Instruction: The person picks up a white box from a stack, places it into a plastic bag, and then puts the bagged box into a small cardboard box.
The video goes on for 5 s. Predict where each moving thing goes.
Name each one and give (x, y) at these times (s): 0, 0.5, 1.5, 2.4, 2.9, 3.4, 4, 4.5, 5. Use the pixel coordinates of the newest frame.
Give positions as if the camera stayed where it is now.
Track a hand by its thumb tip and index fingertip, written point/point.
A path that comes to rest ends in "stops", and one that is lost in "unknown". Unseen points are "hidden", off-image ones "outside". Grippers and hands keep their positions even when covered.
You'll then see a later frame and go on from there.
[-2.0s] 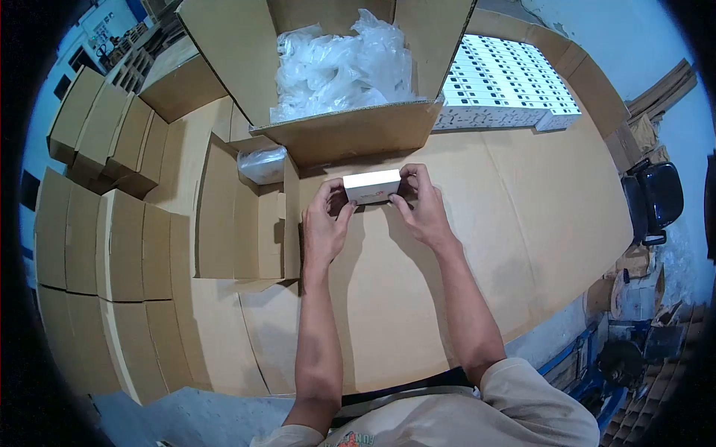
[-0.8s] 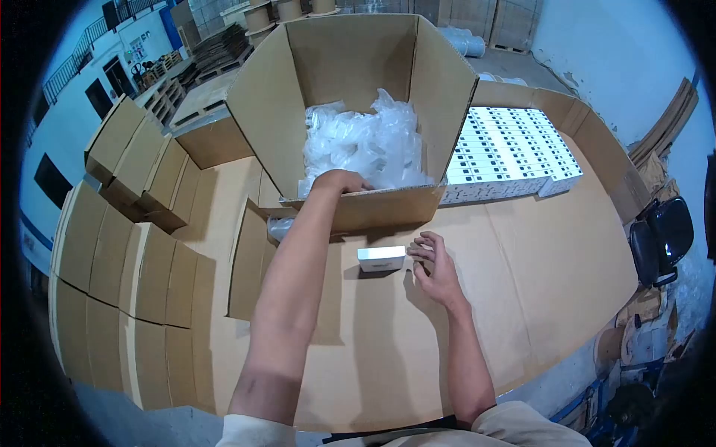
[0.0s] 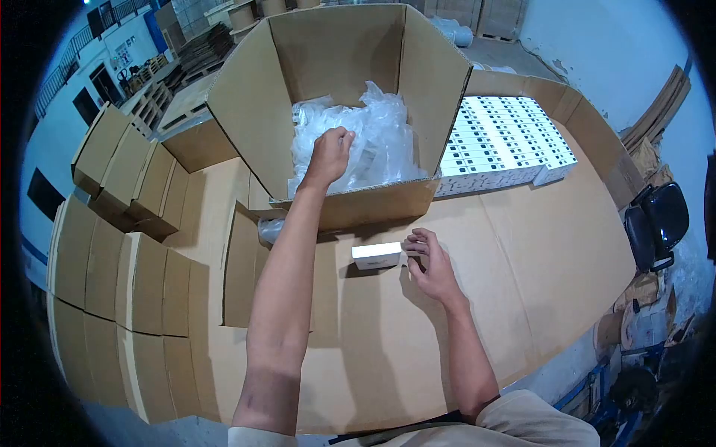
clear plastic bag: (349, 154) (350, 147) (386, 299) (383, 315) (370, 303) (375, 295) (398, 306) (376, 283) (384, 310)
left hand: (353, 133)/(348, 140) (352, 127)/(339, 133) (378, 305)/(370, 309) (356, 288)/(360, 296) (332, 287)/(339, 288) (358, 288)/(355, 287) (366, 301)/(367, 292) (354, 287)/(361, 291) (376, 296)/(373, 296)
right hand: (412, 261)/(415, 232) (411, 263)/(416, 234) (392, 295)/(396, 280) (395, 284)/(394, 288) (392, 286)/(393, 295) (398, 284)/(397, 292) (425, 278)/(415, 283) (396, 290)/(398, 290) (397, 288)/(397, 290)

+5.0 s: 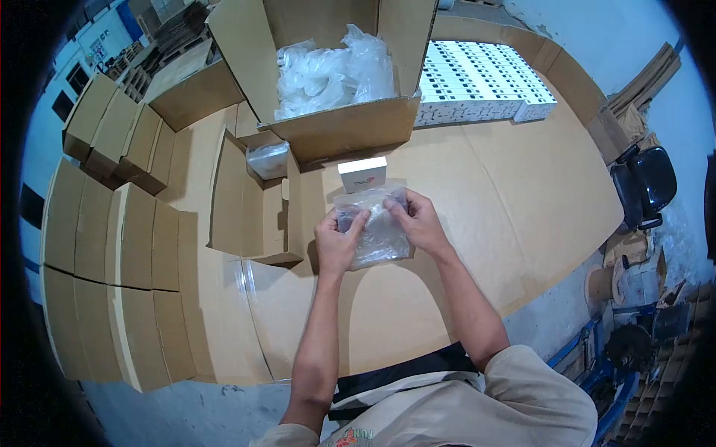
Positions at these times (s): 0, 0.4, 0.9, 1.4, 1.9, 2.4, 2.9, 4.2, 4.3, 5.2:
small white box with logo: (362, 174) (362, 174) (362, 174) (362, 174) (362, 174) (362, 174) (362, 174) (391, 145) (384, 152) (384, 181)
clear plastic bag: (374, 228) (379, 232) (376, 234) (378, 244) (379, 241) (379, 237) (377, 220) (371, 219) (370, 220) (372, 226)
left hand: (365, 212)/(361, 215) (377, 220)/(371, 219) (370, 220)/(364, 216) (382, 231)/(371, 207) (388, 233)/(369, 198) (381, 237)/(373, 231) (381, 233)/(373, 225) (374, 229)/(362, 221) stops
right hand: (385, 202)/(385, 206) (391, 206)/(395, 191) (387, 219)/(388, 212) (374, 226)/(376, 210) (374, 217)/(371, 211) (362, 219)/(363, 214) (391, 173)/(389, 174) (416, 161)/(421, 157) (411, 163)/(416, 161) (410, 172)/(416, 164)

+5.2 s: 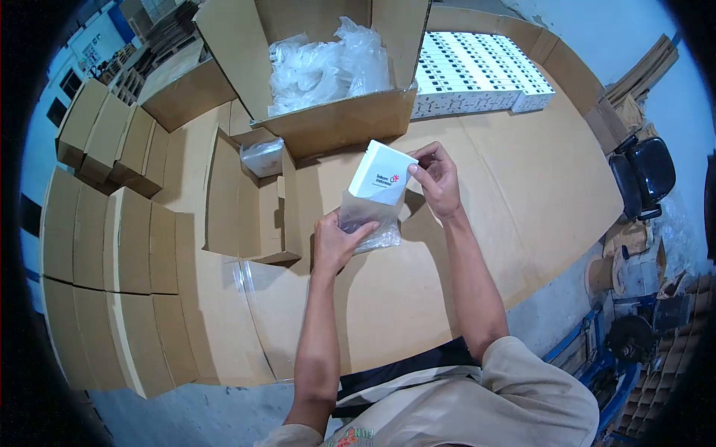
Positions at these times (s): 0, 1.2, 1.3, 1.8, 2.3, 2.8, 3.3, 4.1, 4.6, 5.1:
small white box with logo: (381, 175) (364, 184) (365, 186) (368, 205) (368, 211) (364, 199) stops
clear plastic bag: (370, 221) (370, 226) (370, 226) (370, 217) (367, 206) (362, 194) stops
left hand: (374, 226)/(362, 213) (338, 197)/(347, 198) (333, 198)/(343, 196) (333, 196)/(341, 189) (329, 192)/(345, 184) (321, 186)/(340, 178) (351, 193)/(349, 182) (345, 188)/(336, 193) (345, 187)/(337, 189) (343, 187)/(322, 181)
right hand: (408, 166)/(414, 158) (379, 206)/(379, 160) (378, 206)/(378, 161) (380, 196)/(378, 182) (383, 194)/(382, 188) (382, 178)/(386, 147) (376, 194)/(371, 181) (381, 185)/(387, 184) (382, 203)/(371, 187) (378, 198)/(376, 182)

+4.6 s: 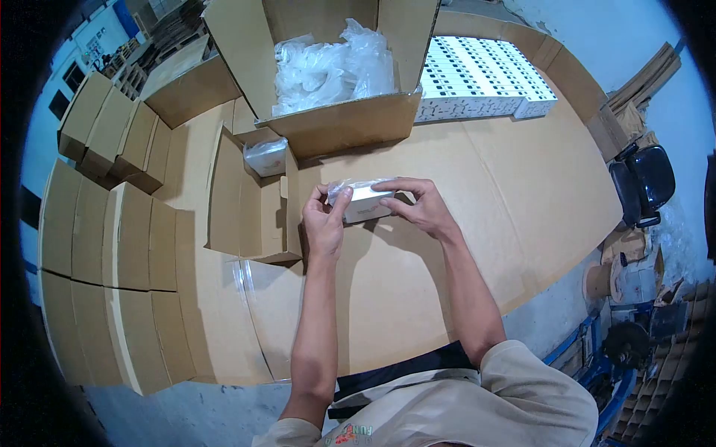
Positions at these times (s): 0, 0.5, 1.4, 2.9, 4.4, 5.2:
small white box with logo: (366, 203) (368, 201) (372, 201) (262, 144) (262, 164) (265, 157)
clear plastic bag: (364, 200) (366, 200) (371, 201) (259, 145) (261, 161) (264, 155)
left hand: (348, 189)/(340, 191) (346, 189)/(326, 182) (360, 200)/(355, 189) (353, 325)/(336, 298) (351, 320)/(337, 295) (375, 223)/(368, 198)
right hand: (384, 205)/(374, 189) (381, 200)/(379, 184) (390, 203)/(386, 186) (298, 147)/(294, 133) (281, 163)/(277, 157) (442, 151)/(435, 124)

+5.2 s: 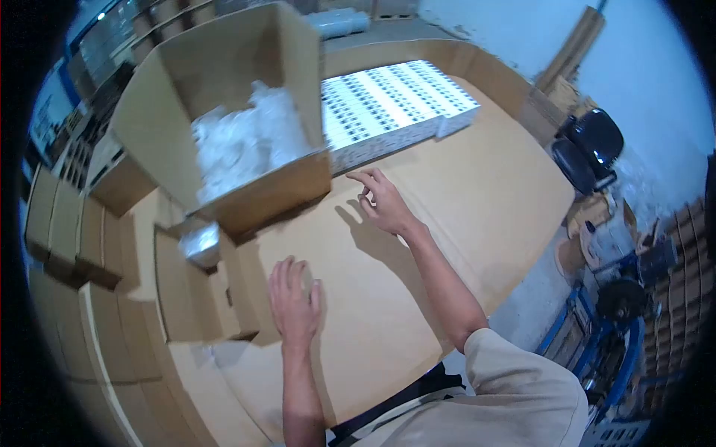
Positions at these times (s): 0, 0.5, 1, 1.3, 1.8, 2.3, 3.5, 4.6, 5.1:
small white box with logo: (449, 126) (449, 126) (452, 124) (454, 127) (457, 141) (386, 176) (292, 232) (294, 238) (294, 238)
left hand: (315, 285)/(302, 264) (305, 244)/(295, 227) (304, 239)/(296, 225) (305, 238)/(296, 225) (307, 244)/(297, 225) (304, 253)/(295, 234) (282, 252)/(268, 234) (274, 254)/(251, 233) (283, 148)/(272, 139)
right hand: (363, 200)/(350, 175) (452, 141)/(459, 114) (458, 137)/(462, 117) (464, 134)/(470, 118) (465, 147)/(465, 135) (393, 182)/(399, 166) (312, 238)/(317, 220) (332, 238)/(326, 205) (335, 233)/(330, 205)

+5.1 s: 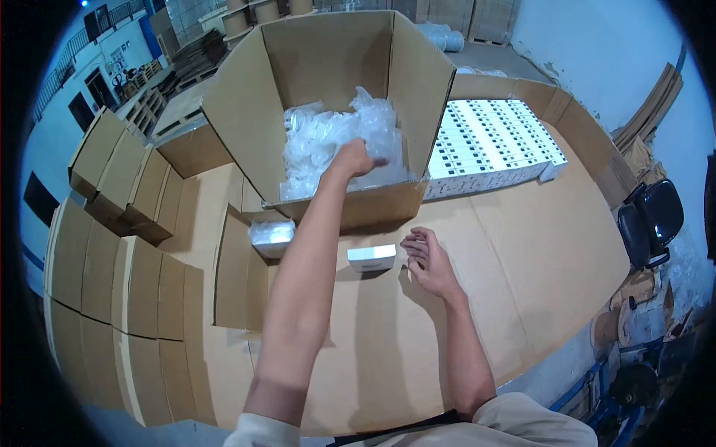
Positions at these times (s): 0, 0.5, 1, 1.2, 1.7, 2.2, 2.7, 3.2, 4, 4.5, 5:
clear plastic bag: hidden (378, 155) (384, 151) (381, 154) (377, 131) (354, 196) (371, 296) (362, 283) (374, 284) (376, 297) (369, 310)
left hand: (377, 162)/(367, 150) (372, 152)/(371, 151) (380, 144)/(369, 143) (382, 144)/(372, 143) (365, 122)/(359, 122) (332, 189)/(334, 187) (366, 296)/(352, 290) (372, 304)/(361, 295) (373, 316)/(363, 291) (362, 293)/(361, 286) (368, 291)/(352, 286)
right hand: (410, 261)/(413, 233) (412, 260)/(412, 235) (411, 261)/(411, 235) (411, 261)/(411, 236) (411, 260)/(411, 235) (419, 256)/(422, 241) (388, 288)/(386, 290) (382, 299)/(383, 295) (397, 302)/(399, 286) (402, 280)/(402, 286) (389, 282)/(393, 289)

